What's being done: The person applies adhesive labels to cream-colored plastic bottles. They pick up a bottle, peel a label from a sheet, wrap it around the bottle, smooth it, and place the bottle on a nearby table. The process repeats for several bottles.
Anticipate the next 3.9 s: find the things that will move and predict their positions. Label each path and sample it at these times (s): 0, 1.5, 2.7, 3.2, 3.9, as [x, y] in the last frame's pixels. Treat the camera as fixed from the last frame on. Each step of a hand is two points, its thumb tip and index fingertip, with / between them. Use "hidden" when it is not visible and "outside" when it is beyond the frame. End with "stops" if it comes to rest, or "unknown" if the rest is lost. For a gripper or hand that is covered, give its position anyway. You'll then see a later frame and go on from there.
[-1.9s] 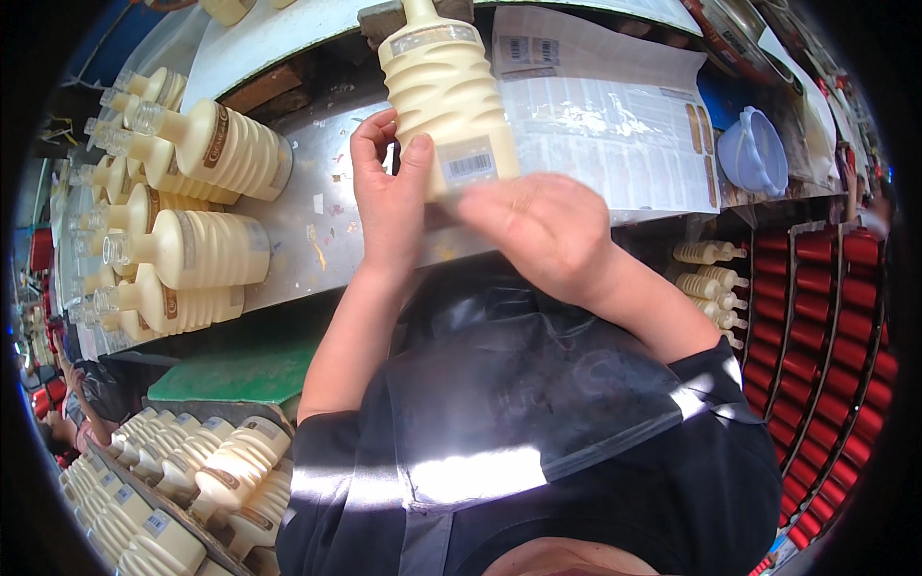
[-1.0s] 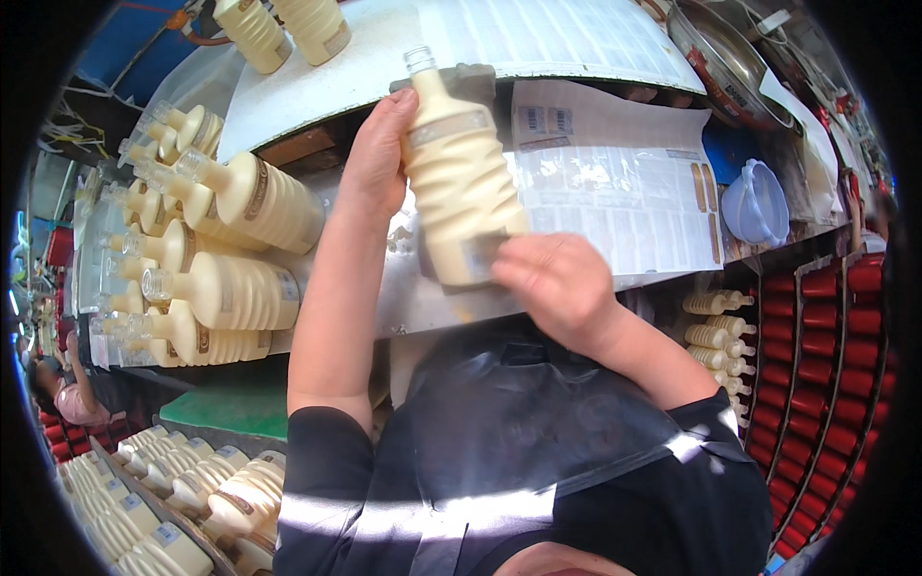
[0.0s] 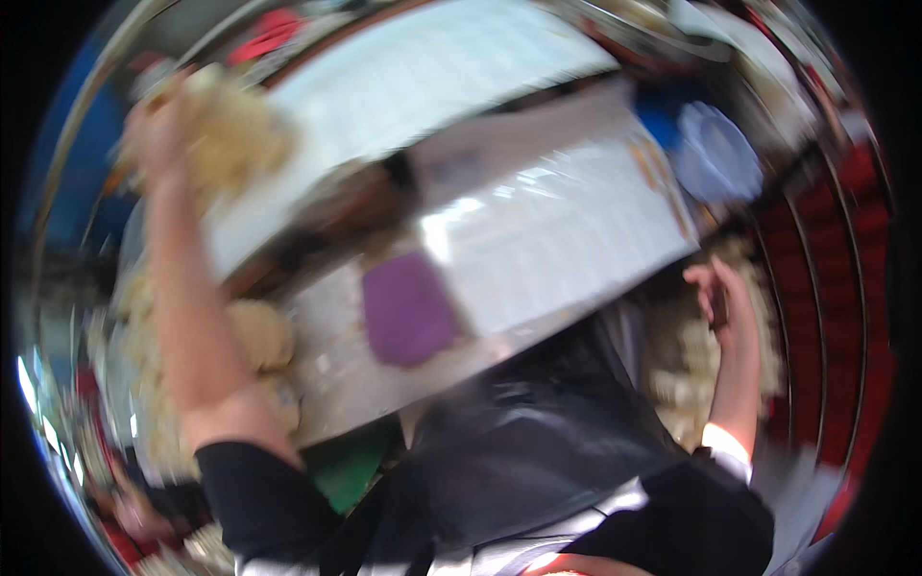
cream ribbed bottle: hidden [687, 388] [376, 264] [382, 270] [383, 272]
brown scraper card: [717, 305] hidden [478, 331] [534, 252] hidden
left hand: [183, 78]/[168, 99] [515, 239]/[517, 213] [388, 281]/[342, 244] [374, 291]/[343, 258] [380, 281]/[346, 250]
right hand: [717, 260]/[703, 276] [710, 373]/[715, 373] [416, 272]/[421, 234] [512, 204]/[498, 183] [623, 285]/[622, 265]

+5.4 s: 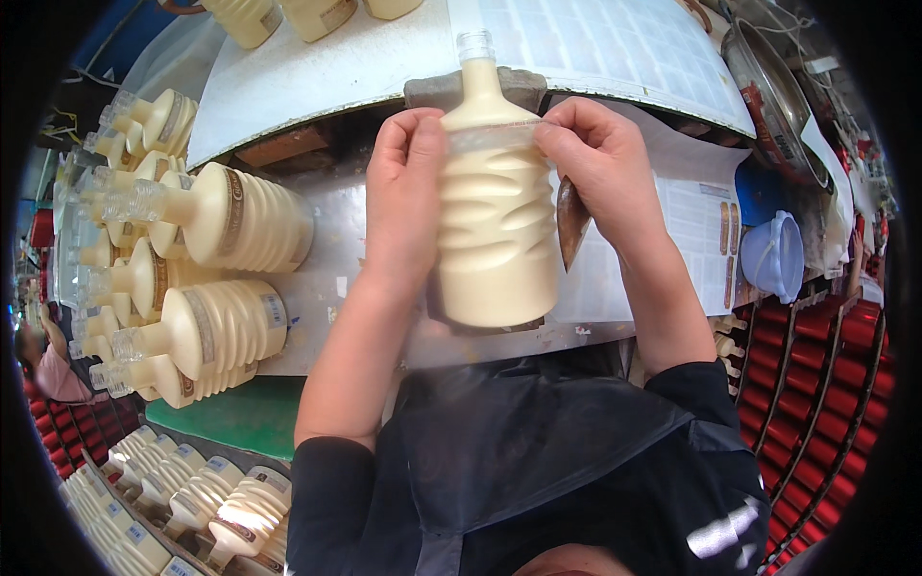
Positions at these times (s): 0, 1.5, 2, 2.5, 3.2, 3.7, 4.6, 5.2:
brown scraper card: [571, 223] [561, 221] [560, 218] [585, 229] [578, 221] [564, 270] [563, 223] [567, 222]
left hand: [435, 118]/[441, 117] [442, 125]/[440, 117] [432, 123]/[444, 116] [493, 186]/[432, 130] [477, 135]/[441, 113] [469, 178]/[430, 133] [442, 119]/[454, 118] [452, 126]/[454, 121]
right hand: [539, 130]/[540, 142] [527, 121]/[519, 120] [520, 121]/[523, 125] [550, 134]/[527, 123] [546, 128]/[526, 120] [559, 178]/[544, 139] [517, 127]/[517, 125] [511, 134]/[526, 121]

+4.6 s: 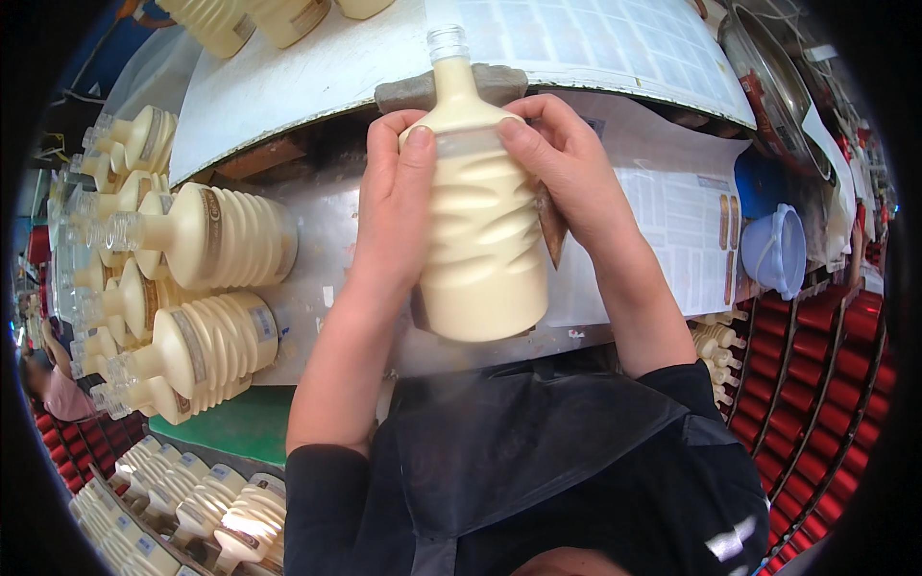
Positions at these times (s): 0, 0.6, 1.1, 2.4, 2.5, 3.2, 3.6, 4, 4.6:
brown scraper card: [552, 228] [556, 226] [573, 198] [561, 222] [560, 222] [476, 129] [553, 159] [518, 90] [438, 65]
left hand: [416, 124]/[432, 120] [428, 131]/[432, 124] [421, 150]/[435, 125] [430, 129]/[445, 119] [429, 129]/[444, 119] [426, 131]/[429, 120] [442, 115]/[430, 116] [434, 120]/[428, 123] [392, 127]/[428, 119]
right hand: [499, 127]/[500, 124] [492, 135]/[510, 119] [542, 97]/[529, 103] [511, 132]/[524, 124] [511, 131]/[524, 124] [493, 137]/[502, 105] [561, 125]/[567, 116] [527, 75]/[535, 63] [444, 71]/[455, 29]

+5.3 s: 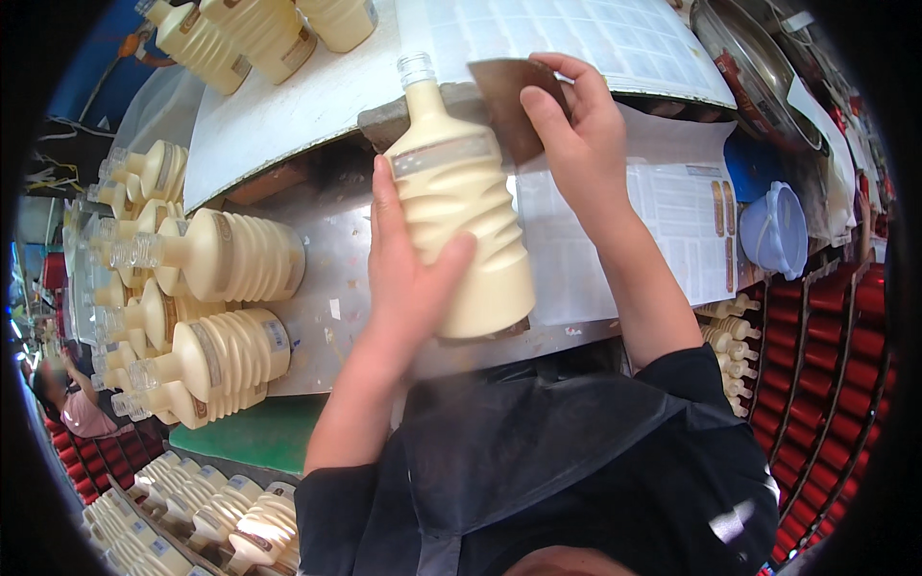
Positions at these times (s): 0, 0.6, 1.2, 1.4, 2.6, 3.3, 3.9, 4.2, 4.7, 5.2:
brown scraper card: [514, 101] [393, 163] [551, 158] [524, 209] [600, 225] [611, 340] [597, 363] [577, 355] [542, 341] [556, 332]
barcode label: [570, 136] [570, 136] [570, 136] [570, 136] [570, 136] [607, 252] [568, 318] [484, 330] [480, 312] [481, 323]
left hand: [463, 237]/[378, 160] [464, 230]/[410, 174] [443, 184]/[365, 146] [414, 145]/[395, 135] [431, 253]/[370, 201] [424, 253]/[386, 209] [447, 308]/[413, 263] [452, 280]/[414, 240] [468, 294]/[409, 244] [454, 303]/[400, 242]
right hand: [522, 98]/[522, 69] [398, 223]/[402, 214] [542, 114]/[524, 112] [487, 133]/[482, 130] [599, 176]/[586, 147] [615, 292]/[609, 256] [588, 297]/[586, 289] [497, 333]/[484, 316] [500, 278]/[525, 229] [504, 271]/[522, 226]

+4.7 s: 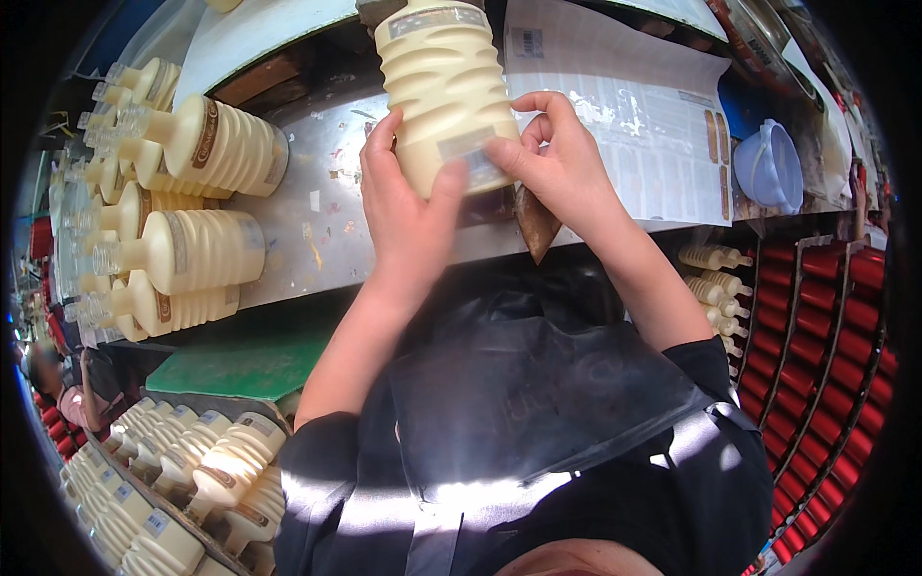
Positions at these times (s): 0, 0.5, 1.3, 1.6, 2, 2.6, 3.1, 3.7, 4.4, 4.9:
cream ribbed bottle: [449, 94] [450, 100] [449, 100] [450, 100] [449, 97] [445, 96] [445, 95] [446, 96] [414, 92] [435, 93]
brown scraper card: [536, 223] [550, 216] [538, 231] [539, 230] [528, 126] [491, 168] [474, 171] [493, 162] [639, 196] [646, 233]
gold strip label: [712, 135] [712, 135] [712, 135] [712, 135] [712, 135] [712, 135] [712, 135] [712, 135] [712, 135] [673, 158]
left hand: [457, 164]/[398, 114] [442, 163]/[388, 113] [461, 166]/[388, 114] [462, 166]/[391, 115] [463, 165]/[391, 115] [415, 145]/[382, 114] [433, 143]/[389, 111] [435, 167]/[386, 123] [409, 185]/[370, 132] [446, 179]/[392, 109]
right hand: [491, 149]/[516, 111] [495, 140]/[513, 112] [484, 158]/[505, 121] [485, 160]/[506, 122] [537, 103]/[519, 93] [498, 182]/[504, 140] [512, 193]/[503, 186] [504, 166]/[505, 133] [659, 141]/[655, 127] [671, 186]/[659, 162]

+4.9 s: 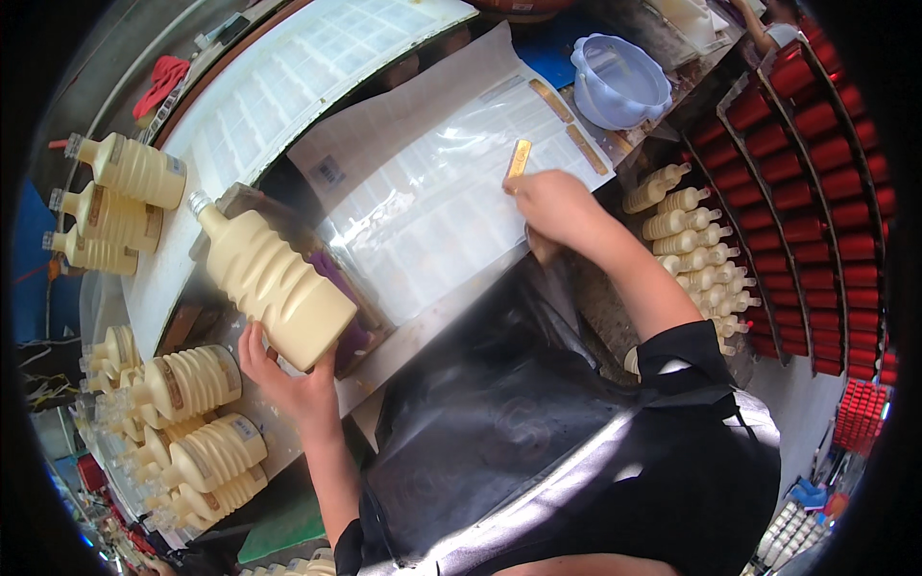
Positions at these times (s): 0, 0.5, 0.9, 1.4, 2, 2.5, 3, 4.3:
brown scraper card: [540, 245] [583, 250] [600, 228] [294, 258] [324, 228] [328, 255] stops
gold strip label: [517, 161] [543, 189] [575, 187] [219, 266] [245, 244] stops
left hand: [328, 336]/[257, 320] [328, 338]/[259, 316] [262, 303]/[235, 284] [212, 283]/[211, 261] [220, 262]/[229, 254] [224, 247]/[225, 244] [224, 251]/[225, 246] [222, 254]/[225, 247]
right hand: [533, 188]/[512, 172] [580, 199]/[580, 188] [592, 183]/[593, 189] [225, 237]/[239, 236] [261, 202]/[273, 203] [257, 225]/[272, 210] [258, 230]/[273, 212] [256, 220]/[267, 215]

